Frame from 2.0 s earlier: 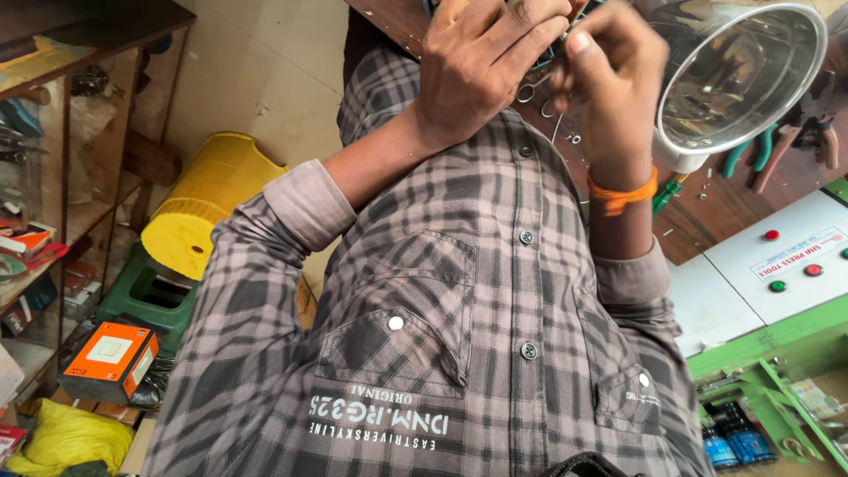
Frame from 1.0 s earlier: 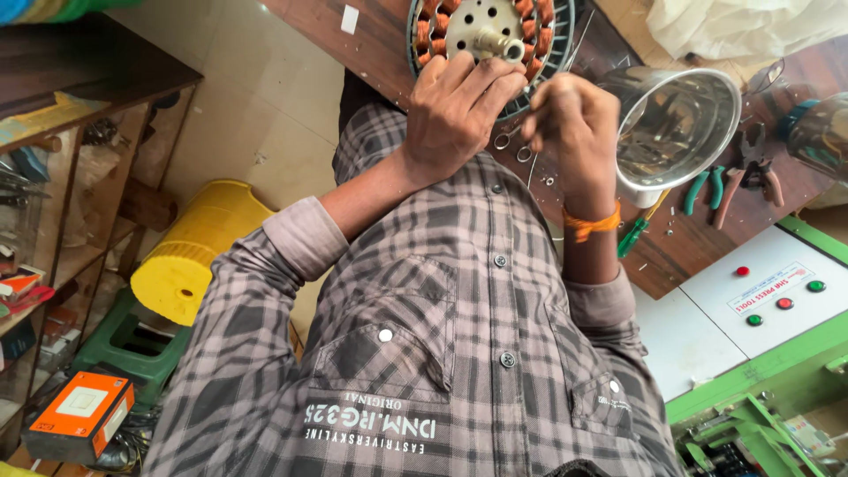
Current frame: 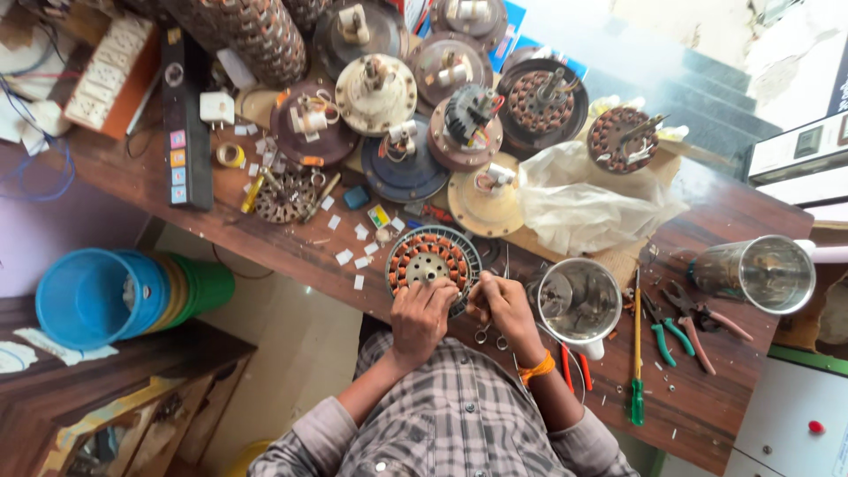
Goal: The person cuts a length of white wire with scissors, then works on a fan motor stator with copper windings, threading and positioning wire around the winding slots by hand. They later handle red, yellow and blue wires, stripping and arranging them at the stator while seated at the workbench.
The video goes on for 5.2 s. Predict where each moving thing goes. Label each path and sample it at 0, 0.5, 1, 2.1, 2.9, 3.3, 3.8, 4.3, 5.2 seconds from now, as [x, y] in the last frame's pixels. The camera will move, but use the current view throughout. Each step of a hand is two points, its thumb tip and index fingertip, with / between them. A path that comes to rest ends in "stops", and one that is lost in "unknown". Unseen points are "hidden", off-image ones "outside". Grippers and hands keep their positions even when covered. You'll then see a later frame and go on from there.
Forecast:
right hand: [478, 273]/[469, 288] [469, 309]/[462, 286] [473, 284]/[464, 299] [483, 271]/[475, 282] [473, 284]/[468, 294] [467, 304]/[467, 288] [478, 281]/[468, 293] [470, 304]/[472, 289] [470, 300]/[474, 289]

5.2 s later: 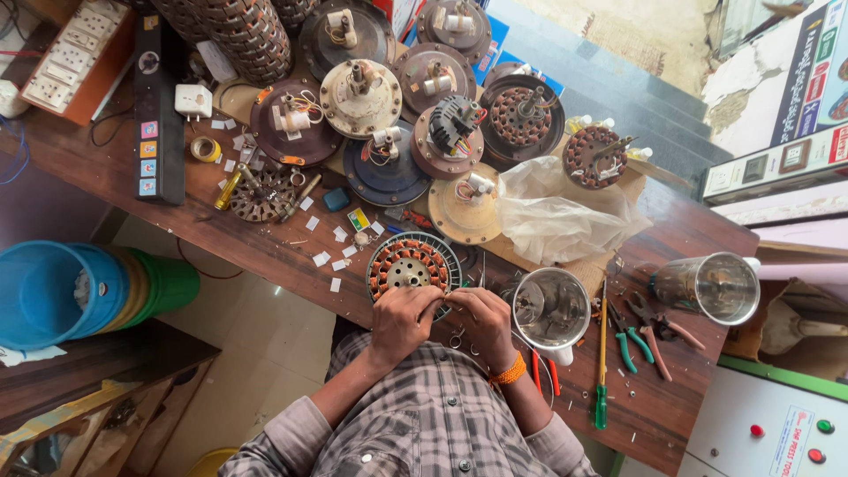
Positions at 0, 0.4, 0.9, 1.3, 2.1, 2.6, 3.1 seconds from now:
right hand: [447, 305]/[451, 295] [449, 294]/[446, 309] [447, 309]/[451, 295] [444, 294]/[440, 303] [453, 315]/[456, 307] [470, 300]/[478, 287] [465, 304]/[466, 305]

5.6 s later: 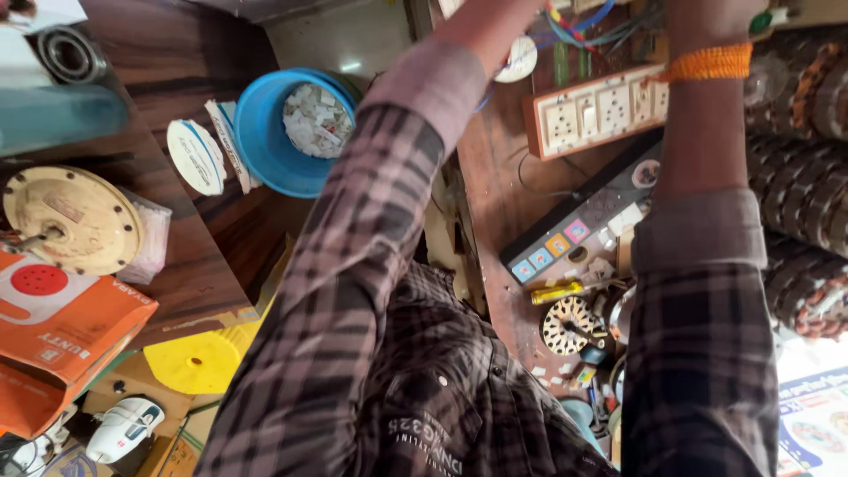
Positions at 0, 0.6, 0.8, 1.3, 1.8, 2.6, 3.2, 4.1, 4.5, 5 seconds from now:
copper-wound fan stator in round grey housing: hidden hidden hidden outside outside outside outside outside outside [575, 418]
bunch of red, yellow and blue wires with white sleeves: hidden [575, 166] [547, 300] [568, 413] [539, 451] outside [525, 475] outside outside outside

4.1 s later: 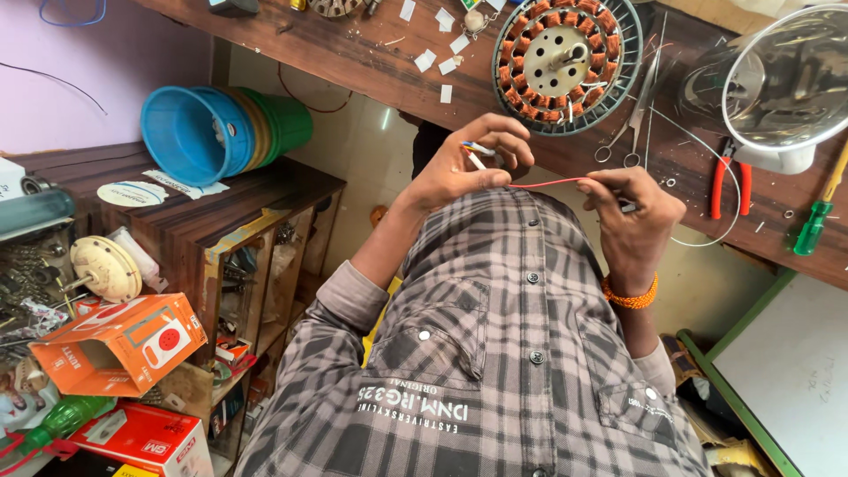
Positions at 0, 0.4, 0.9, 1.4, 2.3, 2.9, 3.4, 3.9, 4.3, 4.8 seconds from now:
copper-wound fan stator in round grey housing: [563, 60] [563, 60] [552, 55] [551, 52] [552, 48] stops
bunch of red, yellow and blue wires with white sleeves: [510, 179] [520, 182] [552, 176] [566, 161] [580, 154] [599, 113] [600, 109] hidden hidden hidden
left hand: [508, 182]/[525, 131] [446, 120]/[459, 79] [523, 42]/[519, 1] [578, 203]/[594, 174] [561, 104]/[580, 89] [569, 100]/[579, 86] [570, 98]/[584, 85] [579, 98]/[580, 90] [571, 104]/[584, 92] [574, 111]/[586, 96]
right hand: [585, 177]/[591, 173] [609, 177]/[612, 176] [641, 179]/[641, 184] [592, 185]/[603, 184] [603, 113]/[606, 106] [609, 97]/[611, 93] [608, 104]/[613, 104] [609, 80]/[614, 76] [582, 107]/[591, 100] [595, 116]/[602, 110]

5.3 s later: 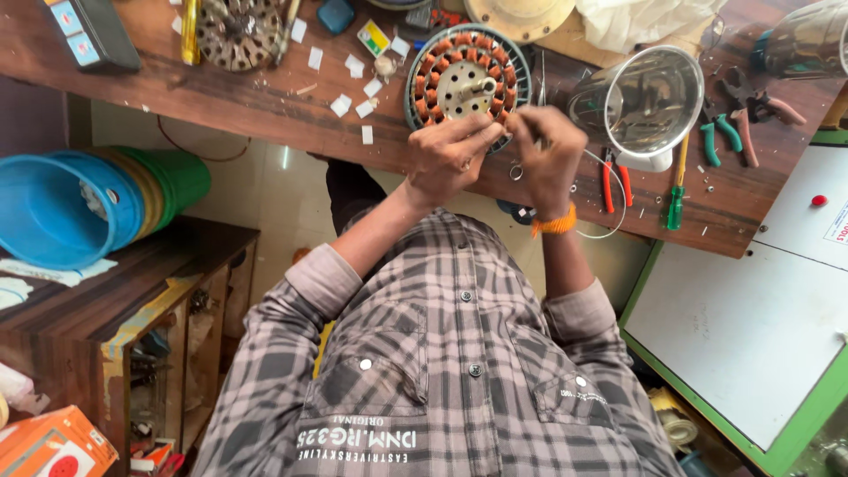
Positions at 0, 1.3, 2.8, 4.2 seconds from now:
left hand: [489, 141]/[500, 128] [491, 132]/[496, 118] [495, 136]/[494, 128] [480, 134]/[482, 123]
right hand: [511, 127]/[516, 121] [499, 134]/[504, 127] [501, 141]/[505, 131] [491, 130]/[497, 121]

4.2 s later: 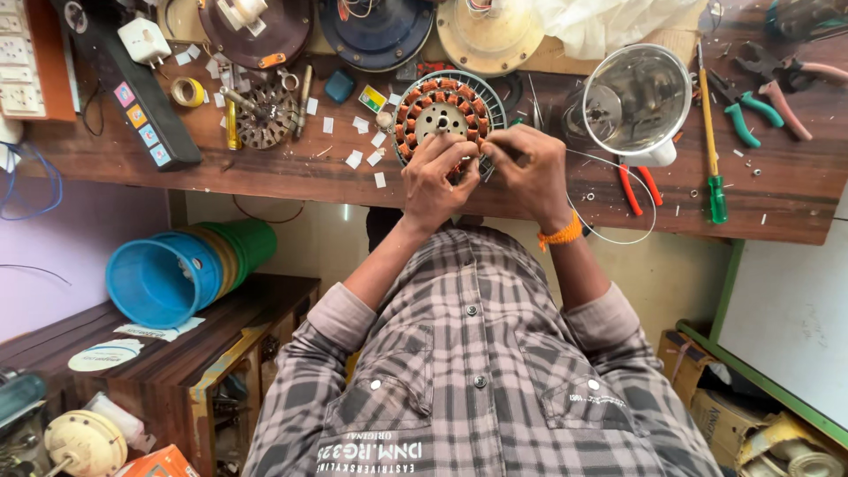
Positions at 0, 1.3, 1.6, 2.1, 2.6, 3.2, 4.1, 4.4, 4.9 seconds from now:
copper-wound fan stator in round grey housing: [447, 125] [452, 126] [448, 129] [463, 130] stops
bunch of red, yellow and blue wires with white sleeves: hidden [459, 185] [443, 195] [466, 195] [463, 214] [488, 222] [466, 217] [479, 215] [463, 200]
left hand: [475, 162]/[474, 151] [453, 161]/[455, 144] [361, 94]/[368, 92] [402, 128]/[419, 128] [460, 213]/[464, 211] [485, 227]/[490, 219] [409, 199]/[402, 185] [500, 240]/[504, 220] [445, 208]/[455, 195]
right hand: [485, 156]/[489, 147] [495, 157]/[494, 150] [495, 167]/[489, 168] [479, 186]/[479, 174] [516, 235]/[514, 213] [524, 236]/[525, 225] [537, 235]/[536, 227] [514, 226]/[524, 218] [535, 237]/[547, 238]

